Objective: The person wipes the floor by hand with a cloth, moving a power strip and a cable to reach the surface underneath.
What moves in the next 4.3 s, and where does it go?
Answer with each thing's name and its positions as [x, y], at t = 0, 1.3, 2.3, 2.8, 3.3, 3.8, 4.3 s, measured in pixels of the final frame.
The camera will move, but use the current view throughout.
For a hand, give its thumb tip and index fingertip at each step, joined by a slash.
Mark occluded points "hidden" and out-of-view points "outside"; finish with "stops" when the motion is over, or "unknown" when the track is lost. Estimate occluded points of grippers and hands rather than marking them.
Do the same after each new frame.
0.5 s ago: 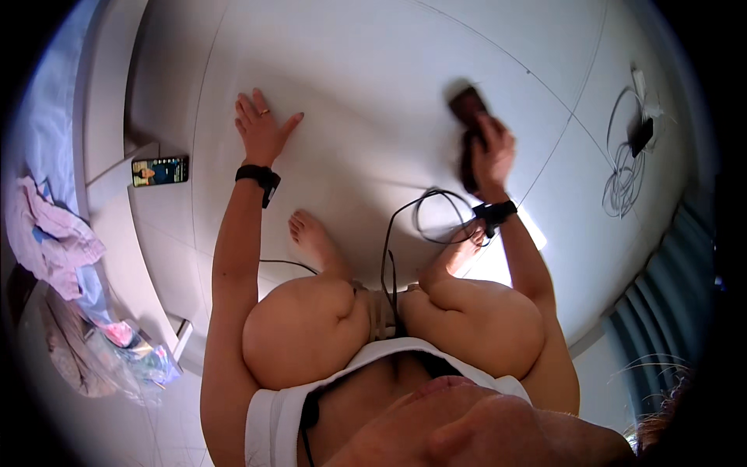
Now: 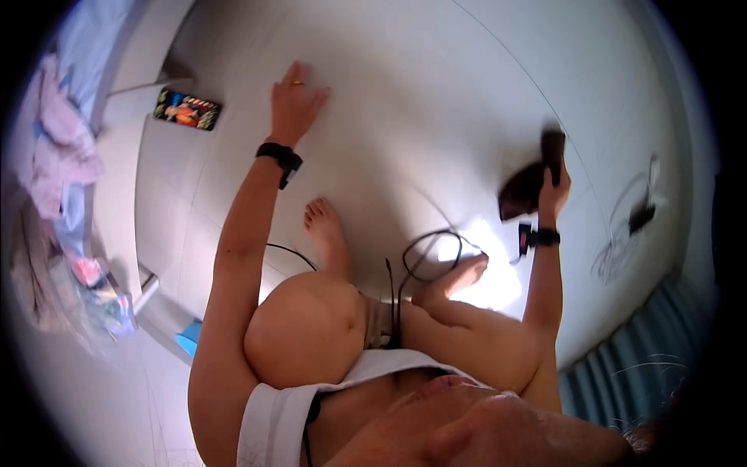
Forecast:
dark brown cloth: [533, 179] outside [258, 33] outside outside [247, 39] [274, 76]
left hand: [325, 90]/[302, 65] [302, 72]/[284, 41] [300, 69]/[284, 48] [300, 67]/[284, 42] [295, 64]/[281, 39] [294, 70]/[281, 52] [297, 124]/[297, 108]
right hand: [540, 162]/[554, 150] outside [249, 24]/[232, 27] outside outside [231, 50]/[213, 57] [264, 87]/[244, 93]

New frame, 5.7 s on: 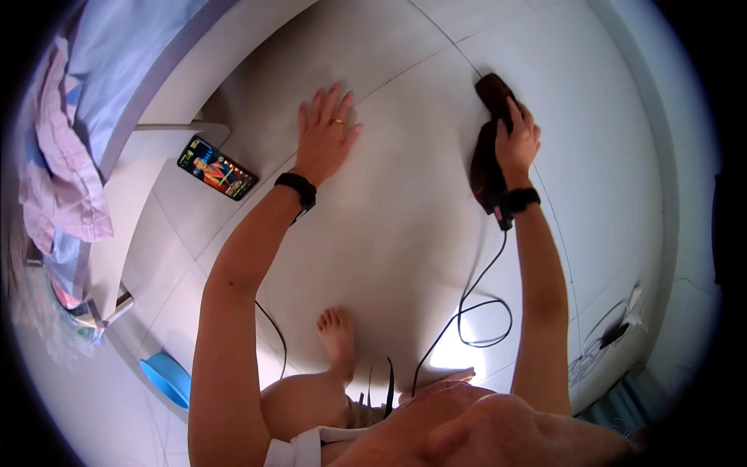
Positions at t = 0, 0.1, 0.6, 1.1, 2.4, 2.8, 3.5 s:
dark brown cloth: [491, 140] [485, 121] [396, 21] [412, 122] [439, 210] [417, 27] [428, 238]
left hand: [355, 125]/[347, 94] [357, 125]/[349, 94] [366, 137]/[360, 101] [357, 135]/[354, 99] stops
right hand: [495, 120]/[501, 96] [489, 94]/[495, 71] outside [409, 128]/[389, 109] [432, 207]/[406, 205] [411, 6]/outside [421, 220]/[400, 213]

